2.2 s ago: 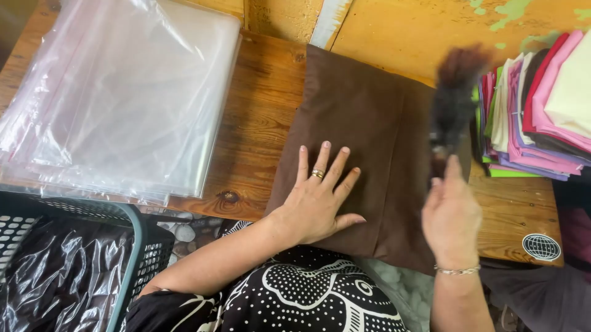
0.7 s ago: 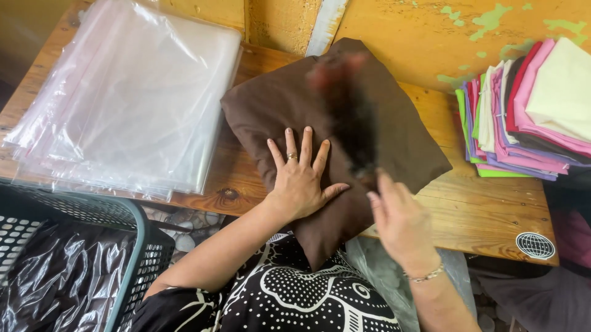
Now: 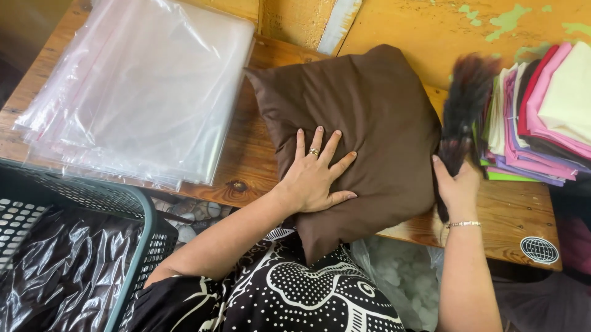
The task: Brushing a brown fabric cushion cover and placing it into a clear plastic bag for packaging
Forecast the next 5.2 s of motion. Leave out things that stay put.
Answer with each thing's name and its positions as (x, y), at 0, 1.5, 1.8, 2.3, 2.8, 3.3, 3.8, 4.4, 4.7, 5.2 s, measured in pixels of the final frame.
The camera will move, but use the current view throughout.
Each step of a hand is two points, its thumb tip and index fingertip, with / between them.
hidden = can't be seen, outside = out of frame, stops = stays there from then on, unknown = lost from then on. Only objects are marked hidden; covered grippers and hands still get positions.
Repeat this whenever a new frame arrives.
brown fabric cushion: (349, 146) (376, 167) (375, 166) (372, 160) (375, 159) (370, 165) (373, 168) (362, 133) stops
dark feather duster: (459, 134) (392, 137) (472, 140) (400, 120) (308, 163) (374, 113) (470, 163) (460, 168) (373, 123) (450, 135)
left hand: (355, 196)/(354, 153) (358, 180)/(363, 134) (359, 168)/(349, 124) (357, 219)/(365, 182) (359, 227)/(362, 190) (358, 186)/(355, 147) (354, 185)/(346, 142) (338, 149)/(330, 110) (365, 186)/(366, 145) (365, 192)/(364, 151)
right hand: (436, 158)/(444, 154) (419, 172)/(422, 160) (479, 171)/(483, 169) (428, 156)/(428, 145) (361, 180)/(354, 172) (396, 163)/(404, 156) (466, 190)/(473, 201) (455, 200)/(462, 207) (392, 180)/(397, 159) (451, 154)/(455, 146)

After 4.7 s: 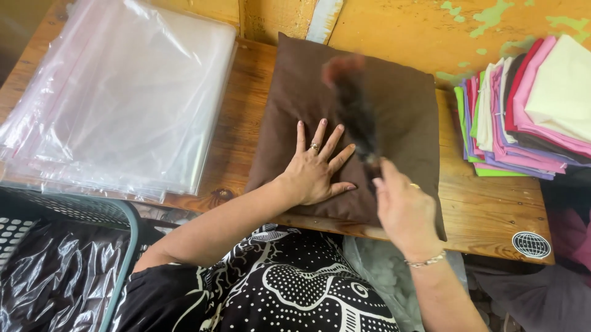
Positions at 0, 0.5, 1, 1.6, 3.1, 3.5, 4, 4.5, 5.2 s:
brown fabric cushion: (349, 138) (350, 137) (350, 155) (354, 153) (341, 158) (340, 157) (341, 158) (333, 168) (336, 163)
dark feather duster: (358, 124) (439, 131) (363, 121) (345, 132) (464, 165) stops
left hand: (353, 189)/(352, 146) (353, 194)/(351, 153) (345, 133)/(334, 103) (344, 157)/(341, 131) (375, 156)/(369, 131) (377, 135)/(375, 111) (354, 145)/(355, 114) (368, 119)/(361, 95) (350, 133)/(343, 110)
right hand: (379, 182)/(384, 160) (441, 150)/(445, 142) (383, 165)/(380, 147) (372, 181)/(368, 162) (367, 149)/(386, 127) (374, 138)/(392, 117) (366, 144)/(388, 128) (389, 110)/(411, 97) (369, 122)/(389, 107)

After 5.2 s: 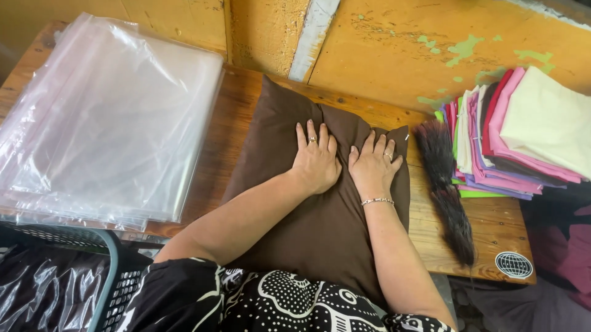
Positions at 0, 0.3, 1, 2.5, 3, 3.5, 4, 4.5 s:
brown fabric cushion: (323, 189) (324, 188) (334, 177) (337, 182) (333, 180) (337, 184) (334, 184) (331, 195)
left hand: (336, 161)/(330, 138) (343, 156)/(337, 129) (342, 163)/(335, 141) (329, 128)/(318, 104) (330, 134)/(321, 106) (336, 130)/(319, 100) (351, 201)/(352, 168) (325, 180)/(310, 143)
right hand: (354, 149)/(374, 135) (372, 136)/(384, 135) (343, 162)/(353, 133) (329, 165)/(344, 139) (364, 145)/(384, 131) (386, 176)/(408, 157) (386, 175)/(410, 154) (386, 177)/(413, 160)

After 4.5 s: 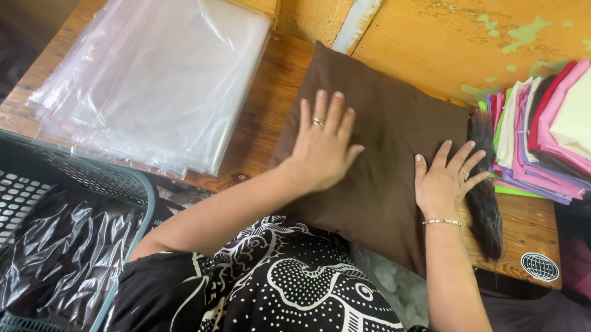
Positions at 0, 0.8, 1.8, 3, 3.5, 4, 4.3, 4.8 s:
brown fabric cushion: (371, 159) (365, 152) (341, 167) stops
clear plastic bag: hidden hidden hidden (218, 68) (283, 80) (292, 97) (318, 96) (324, 115)
left hand: (361, 150)/(350, 111) (371, 203)/(360, 154) (295, 150)/(282, 130) (277, 104)/(278, 93) (340, 139)/(338, 123) (330, 140)/(336, 130) (380, 193)/(385, 174) (282, 102)/(269, 115)
right hand: (420, 157)/(450, 142) (370, 204)/(396, 173) (379, 188)/(403, 167) (306, 92)/(295, 88) (344, 102)/(340, 102) (371, 80)/(351, 91) (359, 112)/(358, 121) (363, 121)/(359, 126)

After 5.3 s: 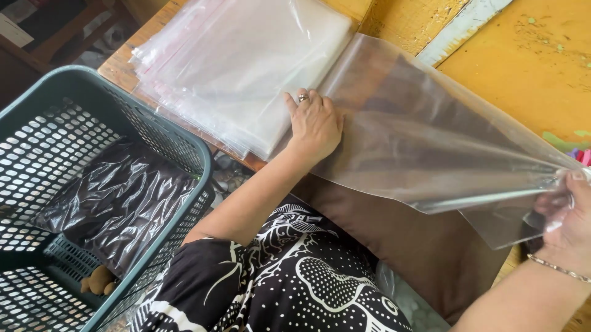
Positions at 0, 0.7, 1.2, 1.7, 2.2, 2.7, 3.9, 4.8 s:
brown fabric cushion: (420, 198) (420, 198) (420, 198) (420, 198) (420, 198) (420, 198) (420, 198) (442, 171)
clear plastic bag: (429, 138) (446, 147) (425, 127) (409, 81) (426, 83) (396, 102) (404, 102) (391, 100)
left hand: (342, 116)/(322, 106) (375, 136)/(350, 119) (404, 174)/(394, 139) (412, 207)/(416, 151) (381, 154)/(387, 154) (387, 189)/(394, 194) (426, 138)/(438, 139) (415, 171)/(413, 127)
right hand: (570, 173)/(564, 181) (556, 177)/(553, 173) (533, 124)/(523, 118) (493, 17)/(476, 2) (446, 124)/(491, 89) (443, 142)/(441, 140) (431, 167)/(421, 174) (447, 136)/(454, 108)

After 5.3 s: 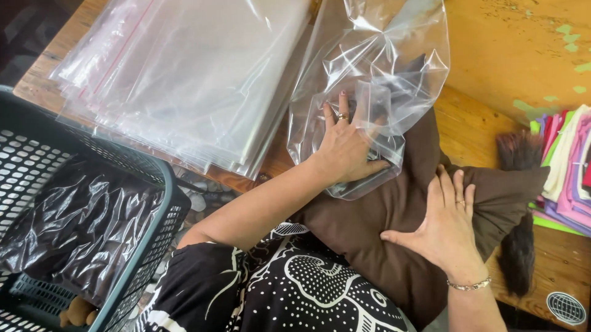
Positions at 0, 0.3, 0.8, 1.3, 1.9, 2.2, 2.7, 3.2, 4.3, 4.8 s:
brown fabric cushion: (411, 198) (427, 191) (550, 195) (445, 212) (437, 222) (436, 219) (455, 222) (427, 194) (394, 192) (391, 165)
clear plastic bag: (365, 92) (377, 98) (359, 80) (345, 99) (349, 100) (363, 112) (374, 102) (346, 101) (344, 98) (347, 96)
left hand: (388, 166)/(391, 114) (409, 136)/(382, 105) (359, 86)/(403, 57) (387, 142)/(402, 127) (389, 180)/(410, 163) (356, 162)/(402, 157) (403, 185)/(414, 171) (444, 206)/(433, 193) (420, 167)/(426, 121) (459, 188)/(472, 146)
right hand: (382, 238)/(435, 176) (411, 195)/(436, 171) (570, 230)/(590, 197) (507, 247)/(489, 188) (476, 220)/(455, 175) (475, 215)/(467, 170) (478, 207)/(473, 163) (462, 188)/(481, 157) (401, 265)/(457, 200) (439, 202)/(451, 191)

